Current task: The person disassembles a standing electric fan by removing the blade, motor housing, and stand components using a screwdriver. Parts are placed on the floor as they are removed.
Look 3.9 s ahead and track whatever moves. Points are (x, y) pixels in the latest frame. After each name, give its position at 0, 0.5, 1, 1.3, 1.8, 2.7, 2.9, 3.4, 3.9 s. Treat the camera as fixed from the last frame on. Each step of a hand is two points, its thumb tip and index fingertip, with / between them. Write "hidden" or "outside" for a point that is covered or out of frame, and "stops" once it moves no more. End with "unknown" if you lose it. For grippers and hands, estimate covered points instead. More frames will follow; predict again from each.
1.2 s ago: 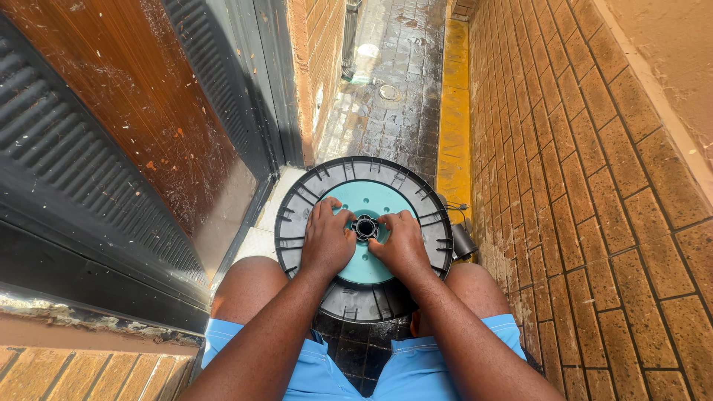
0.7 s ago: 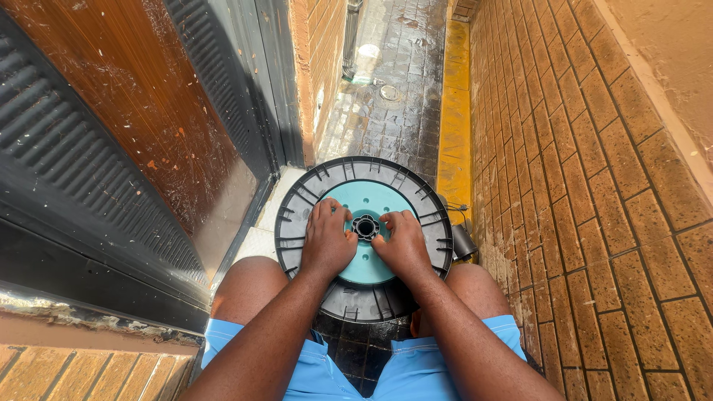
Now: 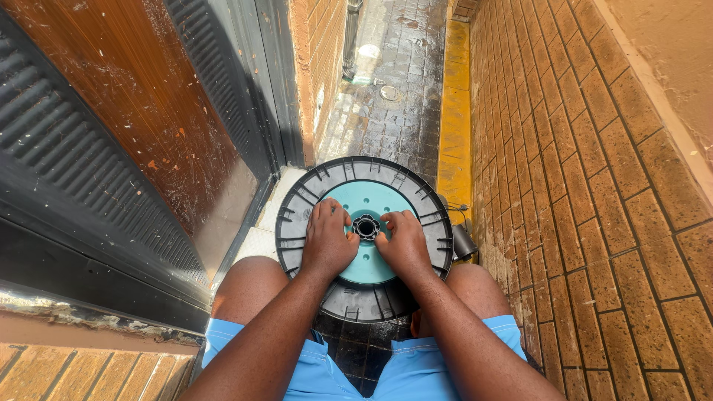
left hand: (350, 236)/(346, 226) (351, 236)/(348, 227) (352, 236)/(349, 215) (350, 236)/(348, 222) (350, 236)/(347, 216) (353, 237)/(351, 218) (352, 236)/(348, 226) (351, 236)/(349, 207) (354, 235)/(350, 232)

